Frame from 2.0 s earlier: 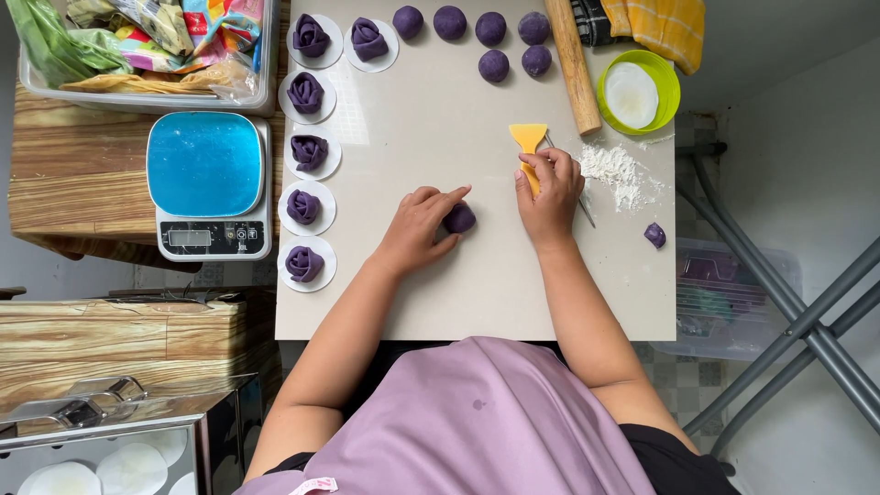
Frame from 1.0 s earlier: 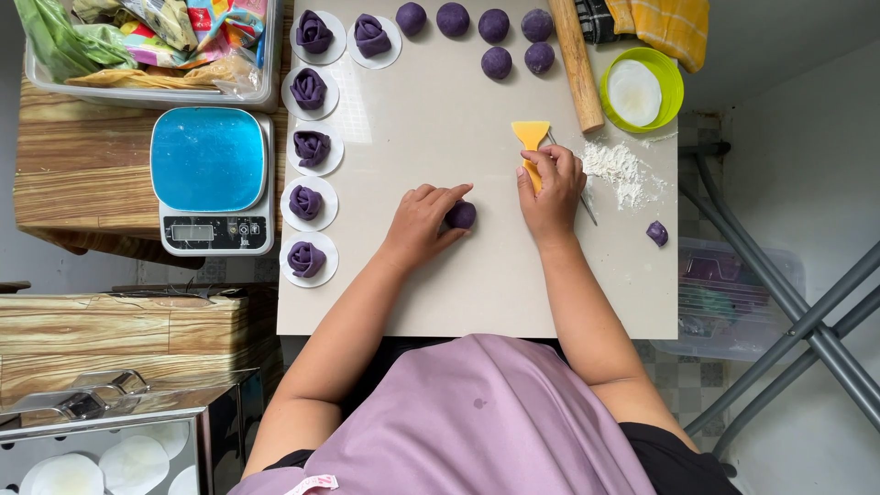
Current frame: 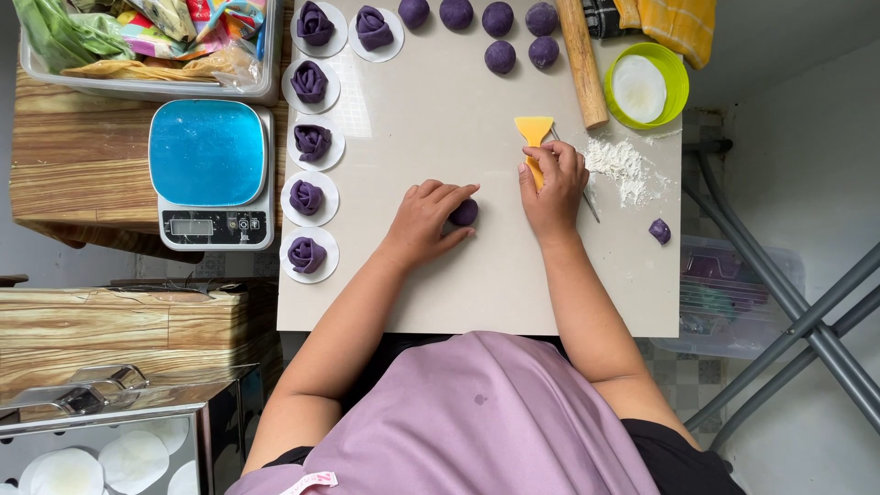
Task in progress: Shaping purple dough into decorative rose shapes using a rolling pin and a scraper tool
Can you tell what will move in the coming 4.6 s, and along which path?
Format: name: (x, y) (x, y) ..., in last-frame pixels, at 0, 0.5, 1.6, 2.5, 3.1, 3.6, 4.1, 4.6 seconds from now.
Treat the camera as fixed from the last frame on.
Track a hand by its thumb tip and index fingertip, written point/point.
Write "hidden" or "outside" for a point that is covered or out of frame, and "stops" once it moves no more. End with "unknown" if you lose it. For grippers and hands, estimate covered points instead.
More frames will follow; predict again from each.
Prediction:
purple dough piece: (463, 212) (463, 213) (448, 196) (455, 208) (453, 200) (460, 214) (457, 204) (457, 202)
left hand: (470, 231)/(474, 188) (468, 225)/(474, 195) (464, 207)/(457, 177) (465, 217)/(467, 191) (458, 206)/(461, 183) (472, 225)/(473, 197) (473, 215)/(464, 185) (471, 213)/(467, 184)
right hand: (524, 162)/(526, 154) (525, 163)/(526, 153) (567, 163)/(611, 151) (511, 187)/(459, 181) (505, 195)/(462, 180) (480, 194)/(461, 175) (480, 202)/(470, 179) (576, 181)/(618, 161)

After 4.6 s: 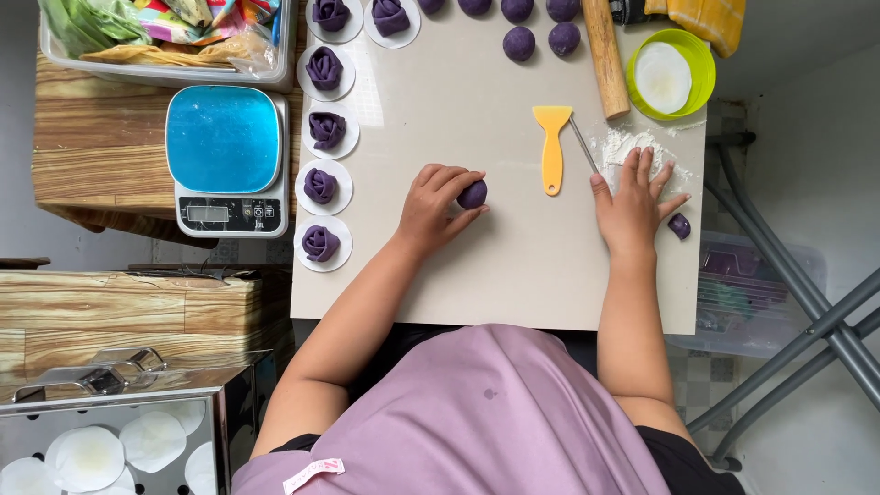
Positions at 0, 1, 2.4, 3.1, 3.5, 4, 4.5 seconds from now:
wooden rolling pin: (604, 40) (604, 40) (604, 40) (604, 40) (604, 40) (592, 25) (604, 24)
left hand: (485, 205)/(482, 176) (482, 208)/(481, 180) (476, 203)/(477, 174) (473, 202)/(474, 171) (474, 204)/(469, 168) (473, 203)/(465, 176) (482, 213)/(493, 194)
right hand: (593, 173)/(637, 153) (517, 187)/(468, 186) (534, 182)/(517, 163) (515, 187)/(505, 173) (560, 154)/(557, 143) (580, 84)/(600, 42) (606, 64)/(628, 20)

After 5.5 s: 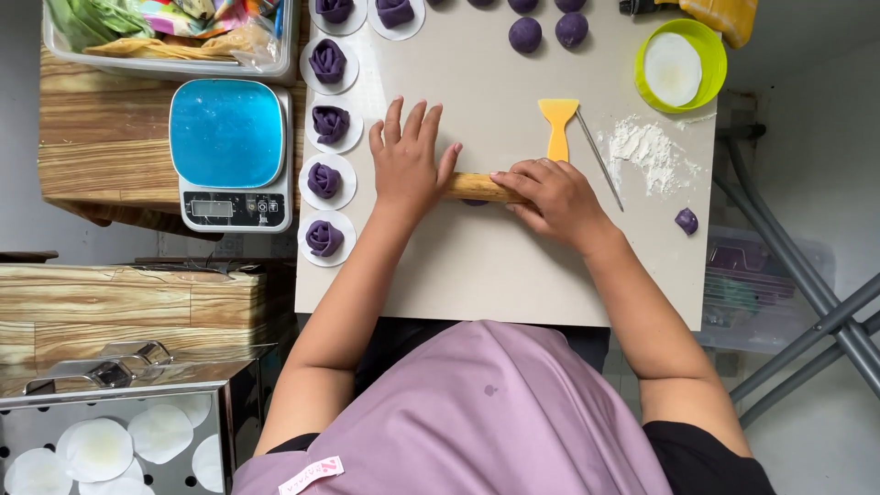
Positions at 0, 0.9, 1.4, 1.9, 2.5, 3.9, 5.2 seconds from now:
wooden rolling pin: (474, 187) (486, 194) (481, 170) (481, 192) (479, 157) (607, 126) (599, 120)
left hand: (459, 144)/(438, 111) (460, 176)/(437, 137) (470, 127)/(427, 77) (477, 186)/(431, 133) (464, 100)/(414, 51) (479, 174)/(466, 129) (457, 166)/(461, 150)
right hand: (508, 204)/(496, 178) (497, 205)/(517, 154) (496, 143)/(525, 91) (497, 200)/(526, 148) (495, 114)/(523, 63) (585, 184)/(583, 162) (580, 180)/(574, 163)

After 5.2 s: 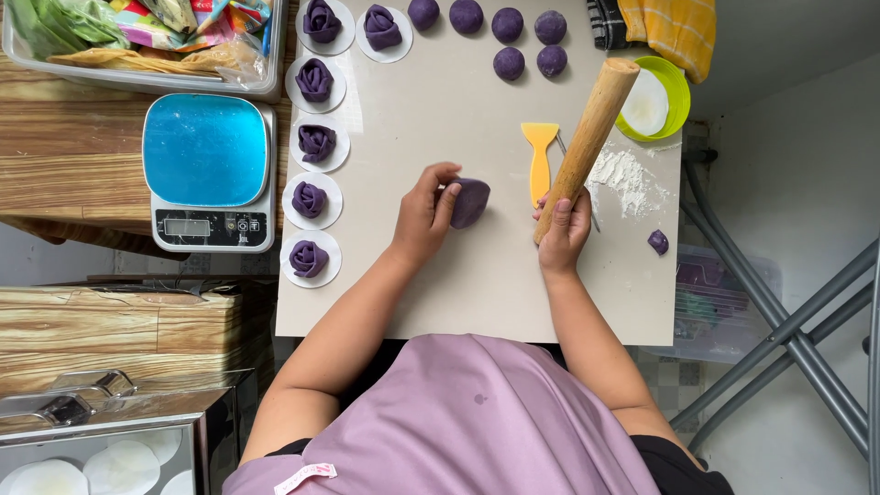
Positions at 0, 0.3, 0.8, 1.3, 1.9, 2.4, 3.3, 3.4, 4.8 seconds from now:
left hand: (453, 186)/(457, 170) (451, 194)/(440, 162) (463, 204)/(458, 186) (466, 200)/(466, 180) (458, 198)/(464, 185) (454, 194)/(450, 176) (509, 247)/(501, 186) (511, 250)/(501, 187) (516, 258)/(508, 197)

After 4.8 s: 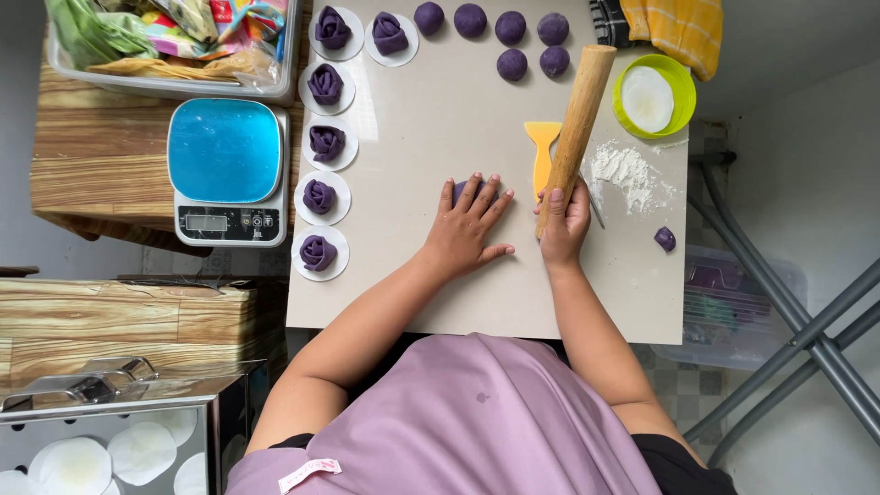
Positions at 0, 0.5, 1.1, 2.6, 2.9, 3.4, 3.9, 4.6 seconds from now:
wooden rolling pin: (575, 138) (571, 150) (476, 208) (472, 206) (471, 220) (472, 193) (471, 190) (471, 211)
left hand: (517, 251)/(510, 192) (519, 255)/(509, 196) (449, 166)/(453, 143) (457, 187)/(425, 139) (459, 221)/(426, 173) (465, 161)/(424, 110) (467, 157)/(423, 104) (470, 200)/(425, 155)
right hand: (561, 188)/(560, 172) (559, 201)/(561, 184) (495, 223)/(508, 197) (499, 187)/(495, 154) (498, 222)/(502, 180) (492, 166)/(504, 116) (489, 164)/(503, 114) (488, 199)/(497, 158)

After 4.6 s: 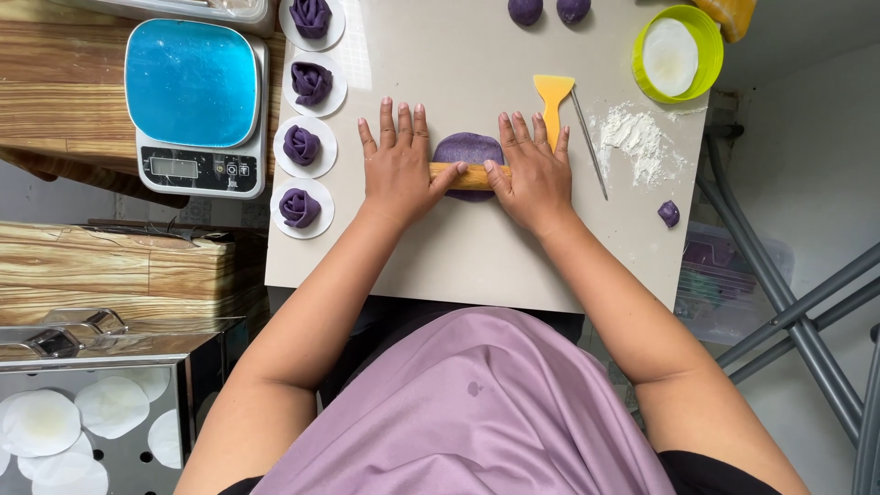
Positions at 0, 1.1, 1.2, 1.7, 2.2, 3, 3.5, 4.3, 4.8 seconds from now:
wooden rolling pin: (467, 176) (465, 202) (465, 202) (469, 184) (470, 150) (468, 141) (469, 164) (471, 187) (471, 190)
left hand: (467, 164)/(420, 110) (461, 223)/(416, 158) (460, 221)/(416, 158) (466, 185)/(420, 118) (466, 102)/(420, 42) (447, 72)/(394, 23) (456, 131)/(416, 86) (458, 183)/(412, 130) (460, 184)/(417, 128)
right hand: (487, 164)/(500, 118) (480, 214)/(512, 162) (481, 216)/(511, 164) (484, 179)/(511, 126) (486, 105)/(520, 41) (494, 84)/(525, 25) (489, 137)/(513, 90) (489, 184)/(514, 134) (488, 189)/(513, 138)

